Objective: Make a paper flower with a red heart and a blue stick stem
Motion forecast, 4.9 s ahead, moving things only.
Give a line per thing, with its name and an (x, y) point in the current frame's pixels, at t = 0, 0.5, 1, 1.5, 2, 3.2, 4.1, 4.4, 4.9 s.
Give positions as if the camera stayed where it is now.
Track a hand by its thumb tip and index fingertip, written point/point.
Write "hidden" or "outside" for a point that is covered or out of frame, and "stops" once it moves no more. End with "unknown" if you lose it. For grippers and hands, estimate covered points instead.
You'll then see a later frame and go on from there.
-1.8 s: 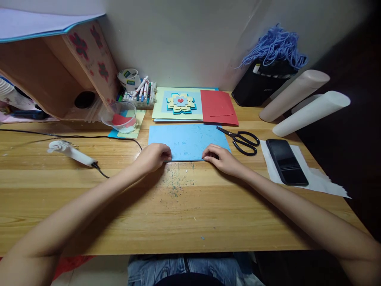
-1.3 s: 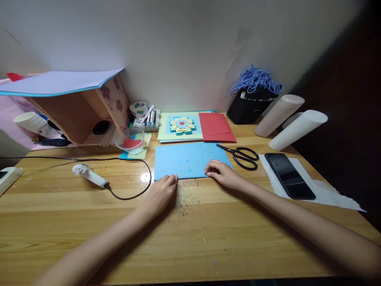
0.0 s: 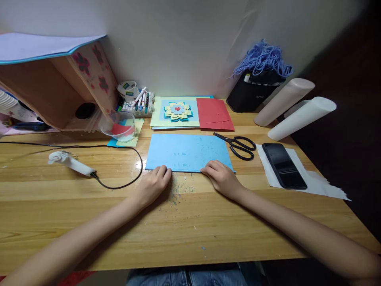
left hand: (163, 175)/(166, 175) (166, 173)/(167, 175) (167, 164)/(166, 167) (168, 168)/(171, 170) (168, 171)/(171, 171) (171, 162)/(173, 165) (172, 169)/(176, 165) (174, 166)/(176, 164) (177, 166)/(178, 162)
right hand: (206, 173)/(202, 174) (206, 171)/(201, 173) (205, 166)/(203, 169) (206, 161)/(202, 165) (219, 167)/(217, 165) (220, 162)/(216, 164) (217, 165)/(213, 164) (215, 165)/(211, 163) (211, 165)/(204, 163)

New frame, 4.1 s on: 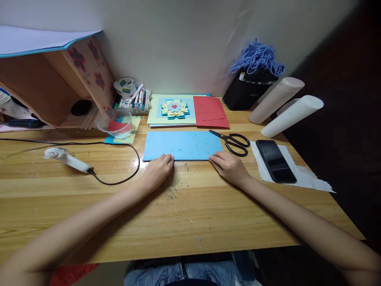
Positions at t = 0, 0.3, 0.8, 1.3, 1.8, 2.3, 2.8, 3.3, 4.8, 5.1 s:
blue paper sheet: (183, 146) (183, 146) (183, 145) (184, 151) (178, 150) (52, 257) (23, 231) (69, 206) (79, 205) (81, 204)
white hot glue gun: (68, 159) (68, 159) (68, 159) (68, 159) (68, 159) (68, 159) (67, 164) (11, 160) (32, 172) (43, 174)
left hand: (169, 165)/(172, 162) (171, 162)/(172, 160) (174, 162)/(174, 159) (185, 165)/(188, 173) (183, 165)/(181, 179) outside outside/(17, 258) (45, 217)/(56, 225) (59, 212)/(66, 223) (59, 212)/(69, 221)
right hand: (213, 161)/(209, 161) (210, 161)/(207, 159) (207, 161)/(200, 160) (202, 170)/(197, 171) (194, 182)/(185, 175) (153, 178)/(148, 170) (68, 173)/(73, 171) (4, 174)/(31, 179) (28, 180)/(52, 185) (40, 182)/(63, 187)

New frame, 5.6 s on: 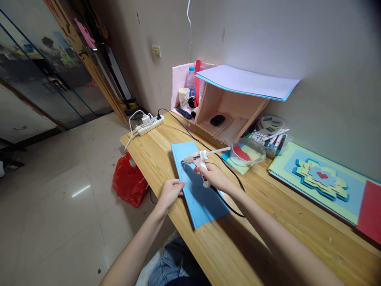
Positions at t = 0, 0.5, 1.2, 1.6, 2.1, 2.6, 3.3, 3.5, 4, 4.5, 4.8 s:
blue paper sheet: (198, 188) (201, 189) (200, 189) (197, 184) (193, 180) (191, 179) (193, 179) (195, 181) (193, 181) (187, 173) (184, 170)
white hot glue gun: (201, 160) (196, 144) (195, 149) (198, 155) (202, 165) (207, 173) (206, 162) (202, 157) (200, 158) (204, 170) (209, 178)
left hand: (189, 181)/(184, 189) (191, 184)/(187, 190) (191, 183)/(188, 189) (189, 181)/(185, 187) (186, 178)/(184, 184) (185, 177)/(182, 183) (187, 176)/(184, 182) (188, 178)/(185, 184) (186, 178)/(183, 184) (181, 174)/(179, 178) (180, 172)/(179, 176)
right hand: (196, 164)/(196, 174) (193, 150)/(194, 158) (192, 154)/(196, 163) (194, 160)/(200, 171) (199, 171)/(205, 181) (204, 181)/(206, 190) (203, 171)/(203, 179) (199, 164)/(200, 174) (196, 163)/(201, 176) (202, 178)/(207, 189) (207, 186)/(208, 196)

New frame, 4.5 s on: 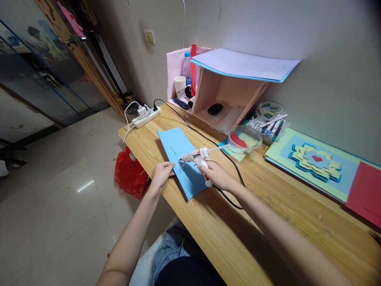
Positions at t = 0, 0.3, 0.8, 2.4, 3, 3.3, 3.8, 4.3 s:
blue paper sheet: (184, 162) (181, 159) (180, 156) (262, 157) (318, 218) (306, 218) (301, 217) (305, 220)
white hot glue gun: (201, 158) (206, 166) (213, 178) (188, 131) stops
left hand: (178, 163)/(177, 167) (177, 161)/(176, 165) (175, 158)/(173, 164) (245, 164)/(240, 171) (315, 236)/(302, 245) (312, 238)/(299, 246) (290, 232)/(282, 246) (261, 211)/(264, 209)
right hand: (198, 165)/(203, 175) (203, 172)/(204, 182) (212, 186)/(211, 194) (264, 232)/(261, 240) (336, 285)/(326, 261) (329, 278)/(317, 257) (320, 274)/(306, 257) (337, 284)/(321, 264)

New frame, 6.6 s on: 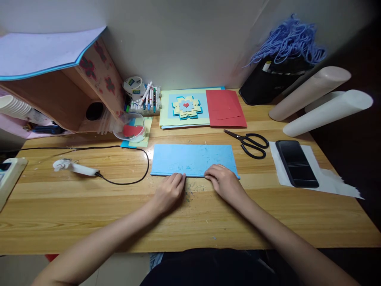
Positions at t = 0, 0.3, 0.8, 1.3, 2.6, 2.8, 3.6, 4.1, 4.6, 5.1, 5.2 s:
left hand: (181, 183)/(188, 175) (181, 183)/(190, 176) (182, 179)/(185, 176) (183, 179)/(187, 172) (182, 178)/(187, 171) (182, 177)/(187, 171) (184, 179)/(191, 169) (184, 175)/(189, 168) stops
right hand: (208, 175)/(205, 180) (208, 174)/(205, 180) (209, 180)/(202, 177) (206, 178)/(202, 176) (208, 176)/(202, 177) (207, 175)/(202, 177) (206, 170)/(203, 175) (205, 168)/(203, 172) (207, 174)/(200, 172) (209, 175)/(200, 169) (213, 176)/(203, 170)

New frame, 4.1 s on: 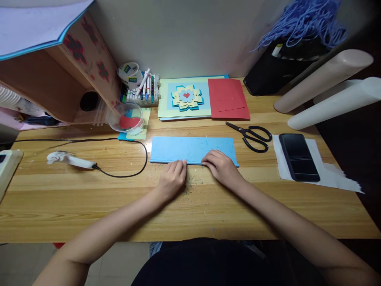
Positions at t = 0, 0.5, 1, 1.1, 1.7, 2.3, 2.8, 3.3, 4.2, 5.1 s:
blue paper sheet: (193, 150) (193, 150) (193, 150) (193, 149) (191, 149) (190, 148) (190, 153) (186, 131) (200, 133) (203, 139)
left hand: (183, 169)/(188, 162) (183, 167)/(187, 160) (183, 166)/(187, 160) (184, 166)/(187, 160) (183, 164)/(186, 158) (180, 166)/(185, 158) (206, 171)/(204, 172) (202, 151)/(203, 153) (168, 138)/(166, 141) (182, 148)/(182, 151)
right hand: (204, 162)/(202, 165) (206, 168)/(200, 165) (208, 169)/(199, 163) (213, 170)/(202, 163) (220, 162)/(210, 161) (223, 161)/(217, 162) (229, 169)/(225, 169) (246, 155)/(244, 142) (226, 159)/(229, 171) (232, 158)/(232, 159)

